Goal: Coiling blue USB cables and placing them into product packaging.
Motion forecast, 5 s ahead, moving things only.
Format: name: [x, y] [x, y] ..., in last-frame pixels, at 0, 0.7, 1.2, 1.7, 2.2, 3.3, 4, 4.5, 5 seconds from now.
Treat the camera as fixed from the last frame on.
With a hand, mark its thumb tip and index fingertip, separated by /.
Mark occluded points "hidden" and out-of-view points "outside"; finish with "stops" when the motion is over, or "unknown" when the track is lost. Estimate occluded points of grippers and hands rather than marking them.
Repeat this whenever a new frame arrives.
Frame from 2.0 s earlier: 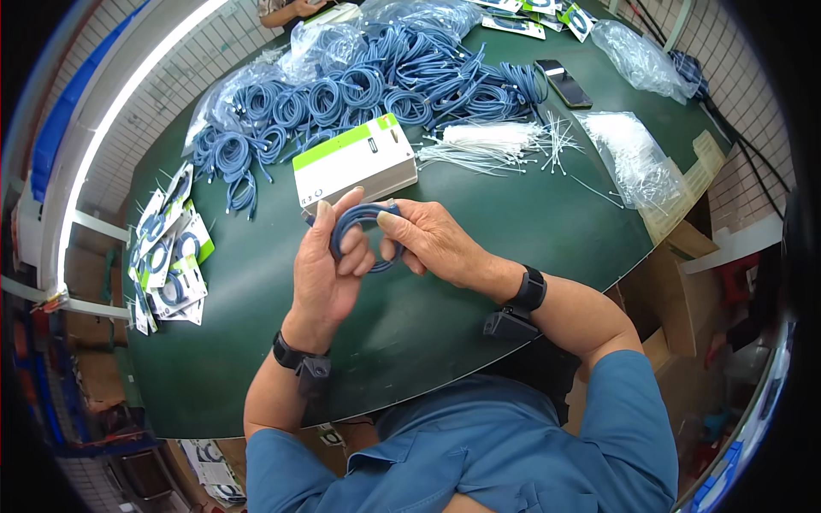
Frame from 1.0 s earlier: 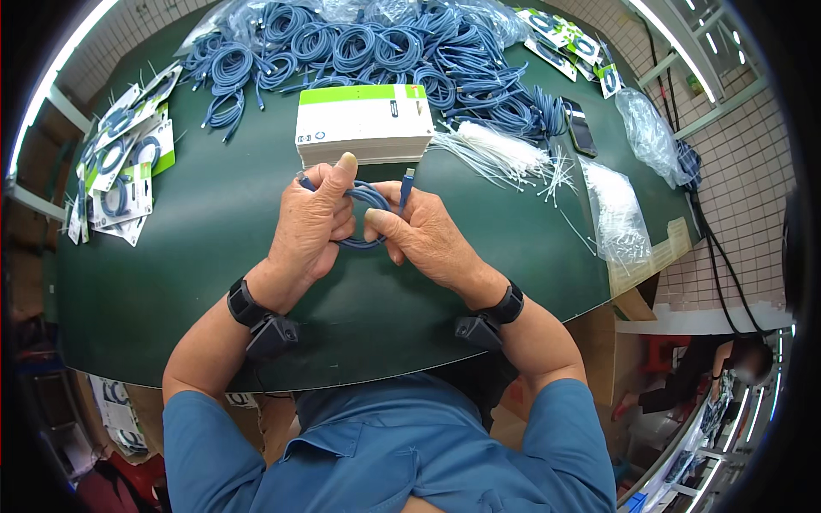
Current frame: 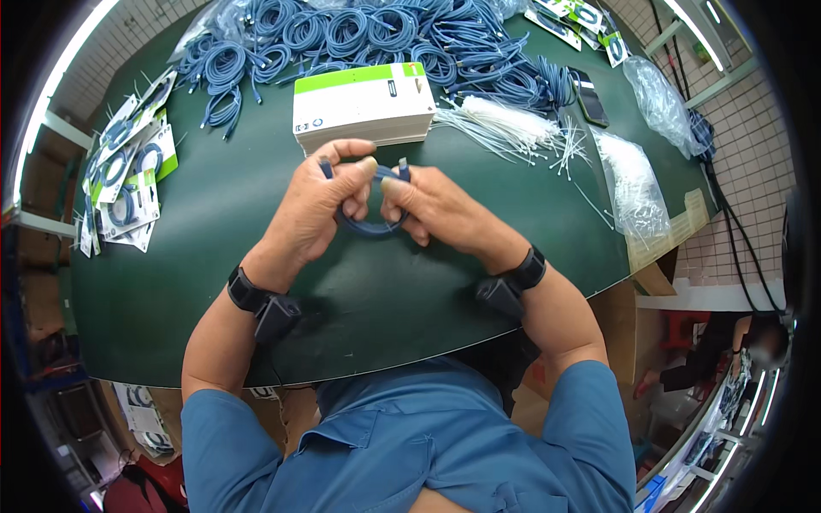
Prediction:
coiled blue USB cable: [372, 199] [373, 205] [377, 208] [379, 188] [374, 194] [379, 217] [384, 176] [402, 135] [404, 125]
left hand: [375, 170]/[376, 167] [371, 190]/[381, 152] [383, 188]/[391, 166] [370, 159]/[386, 152] [356, 144]/[383, 156] [372, 214]/[385, 197] [365, 168]/[336, 99] [436, 211]/[437, 123] [422, 178]/[435, 159]
right hand: [381, 183]/[392, 216] [384, 186]/[396, 223] [386, 184]/[394, 221] [391, 169]/[394, 207] [387, 176]/[391, 214] [381, 209]/[399, 238] [395, 164]/[401, 203] [424, 136]/[413, 166] [434, 126]/[421, 99]

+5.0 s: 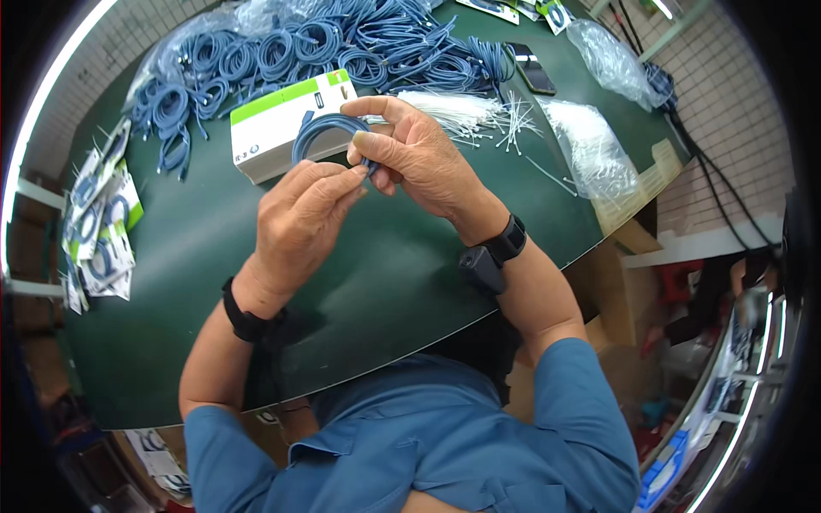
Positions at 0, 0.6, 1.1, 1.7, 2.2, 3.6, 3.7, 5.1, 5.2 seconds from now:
coiled blue USB cable: [331, 141] [326, 145] [353, 163] [349, 150] [395, 86] [329, 148] [327, 150] [311, 184] [301, 191]
green and white packaging card: [287, 115] [287, 115] [287, 115] [287, 115] [313, 117] [308, 225] [307, 227] [305, 203] [295, 208]
left hand: [358, 189]/[364, 168] [343, 209]/[361, 191] [344, 219]/[363, 207] [343, 209]/[349, 193] [301, 152]/[299, 79] [327, 253]/[317, 234] [328, 258]/[322, 240] [315, 218]/[328, 203] [303, 206]/[318, 196]
right hand: [358, 136]/[348, 110] [359, 198]/[349, 174] [374, 216]/[373, 184] [367, 195]/[363, 174] [387, 124]/[392, 105] [335, 187]/[331, 169] [334, 189]/[331, 172] [334, 228]/[325, 211] [327, 238]/[317, 219]

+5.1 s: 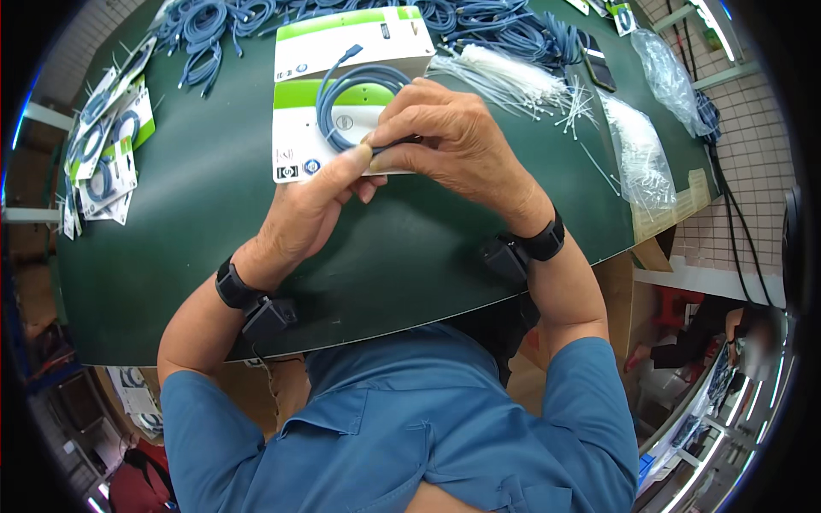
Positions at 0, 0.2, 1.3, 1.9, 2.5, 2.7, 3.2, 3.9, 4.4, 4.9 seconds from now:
coiled blue USB cable: [362, 109] [348, 115] [353, 136] [338, 139] [336, 138] [334, 139] [336, 150] [434, 285] hidden hidden
green and white packaging card: [353, 128] [337, 133] [352, 165] [345, 151] [348, 142] [348, 142] [353, 143] [408, 246] [421, 285] [418, 291]
white zip tie: hidden hidden hidden hidden hidden hidden hidden [445, 100] [492, 168] [453, 198]
left hand: [361, 148]/[375, 135] [350, 131]/[364, 126] [338, 122]/[358, 135] [330, 151]/[335, 138] [327, 137]/[324, 125] [323, 134]/[322, 125] [331, 149]/[326, 139] [374, 237]/[390, 205] [394, 279]/[421, 258] [395, 283]/[422, 265]
right hand: [379, 165]/[373, 142] [368, 174]/[362, 150] [365, 183]/[355, 160] [356, 187]/[350, 170] [476, 82]/[481, 80] [473, 86]/[477, 85] [495, 69]/[495, 69] [445, 104]/[449, 97] [457, 197]/[457, 169] [424, 231]/[430, 206]

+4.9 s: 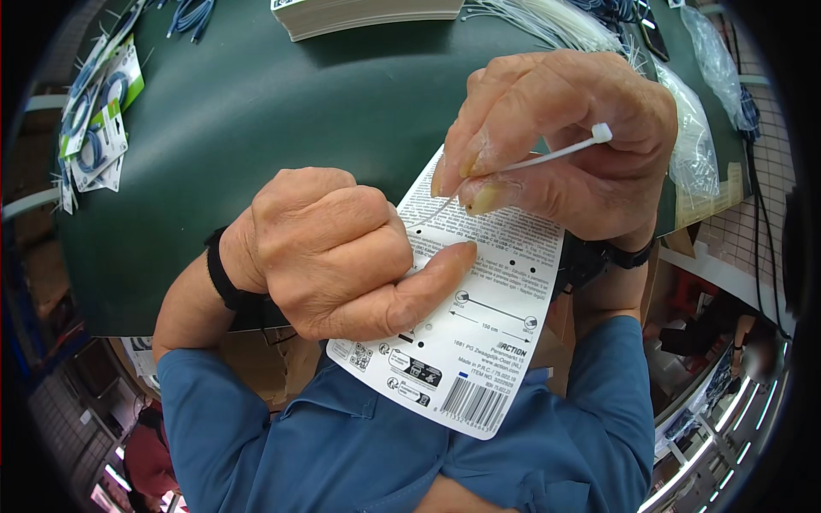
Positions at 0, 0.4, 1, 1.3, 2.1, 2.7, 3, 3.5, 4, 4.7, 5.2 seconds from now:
coiled blue USB cable: hidden hidden [536, 371] [362, 76] outside outside outside outside outside outside outside
green and white packaging card: [459, 292] [461, 292] [459, 280] [369, 48] outside outside outside outside outside stops
white zip tie: [520, 163] [472, 210] [448, 160] [348, 146] [431, 58] [455, 82] [470, 55] [456, 57] [437, 102] stops
left hand: [421, 257]/[460, 242] [426, 260]/[460, 236] [426, 249]/[461, 216] [341, 84]/[342, 61] outside outside outside outside outside outside outside
right hand: [473, 204]/[488, 171] [459, 233]/[456, 215] [455, 176]/[450, 148] [595, 8]/outside [442, 56]/[438, 41] [444, 40]/[448, 26] [434, 40]/[451, 23] [439, 38]/[450, 24] [435, 69]/[435, 54] [420, 86]/[437, 77] [418, 80]/[432, 71]

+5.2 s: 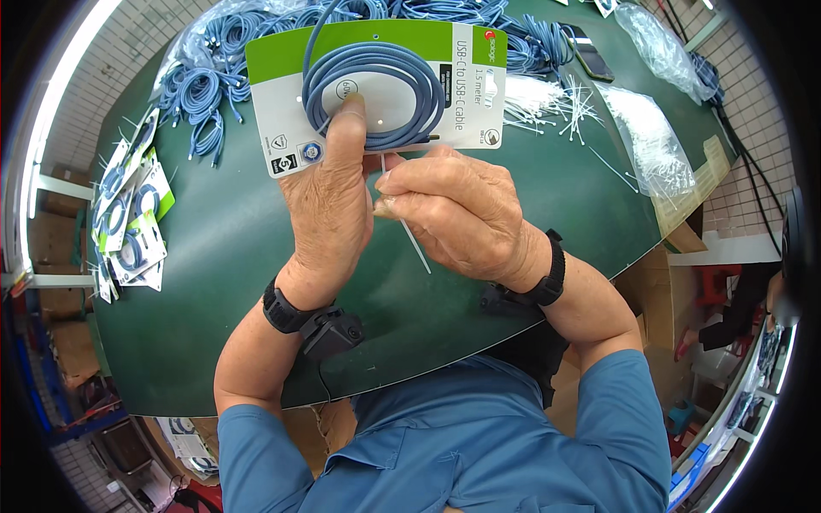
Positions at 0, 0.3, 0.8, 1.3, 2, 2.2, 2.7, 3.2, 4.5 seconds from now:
coiled blue USB cable: [373, 95] [382, 96] [404, 108] [405, 111] [414, 110] [414, 110] [411, 106] [412, 108] [405, 113]
green and white packaging card: [377, 94] [385, 94] [401, 109] [400, 108] [398, 102] [397, 100] [390, 98] [393, 100] [411, 114]
white zip tie: [402, 221] [405, 220] [427, 128] [425, 100] [412, 179] [422, 183] [431, 175] [432, 174] [404, 164]
left hand: [353, 103]/[347, 89] [357, 104]/[356, 92] [388, 118]/[384, 105] [397, 122]/[392, 110] [398, 122]/[389, 105] [399, 125]/[395, 110] [399, 132]/[401, 112] [400, 122]/[382, 98] [393, 130]/[387, 117]
right hand: [388, 202]/[392, 199] [389, 203]/[393, 201] [415, 143]/[435, 126] [426, 120]/[416, 110] [432, 166]/[406, 178] [432, 165]/[424, 174] [430, 159]/[435, 158] [433, 152]/[438, 155] [425, 162]/[408, 151]

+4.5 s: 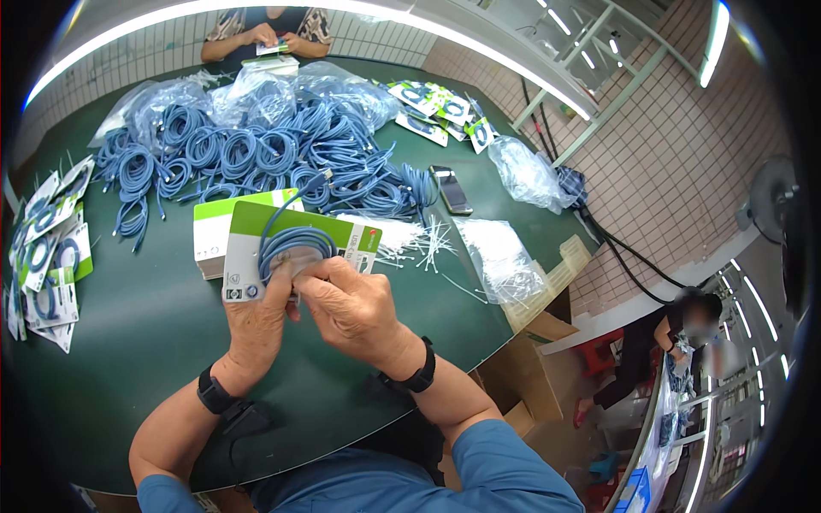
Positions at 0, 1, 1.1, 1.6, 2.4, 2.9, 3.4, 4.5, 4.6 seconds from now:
coiled blue USB cable: [298, 253] [325, 278] [324, 281] [327, 285] [329, 284] [317, 260] [368, 389] [272, 276] [272, 283]
green and white packaging card: [301, 254] [326, 269] [327, 271] [332, 286] [345, 300] [324, 268] [313, 338] [282, 268] [281, 274]
white zip tie: [294, 292] [312, 312] [311, 313] [315, 314] [316, 320] [310, 293] [328, 275] [276, 294] [278, 300]
left hand: [288, 265]/[284, 254] [310, 279]/[300, 260] [314, 281]/[302, 261] [322, 288]/[313, 262] [335, 294]/[335, 270] [313, 266]/[308, 251] [316, 323]/[307, 304] [265, 288]/[244, 245] [259, 292]/[232, 243]
right hand: [308, 292]/[298, 283] [351, 266]/[323, 259] [356, 271]/[326, 264] [362, 296]/[330, 279] [377, 266]/[344, 240] [379, 261]/[337, 252] [339, 306]/[329, 293] [324, 276]/[327, 256] [322, 279]/[324, 260]

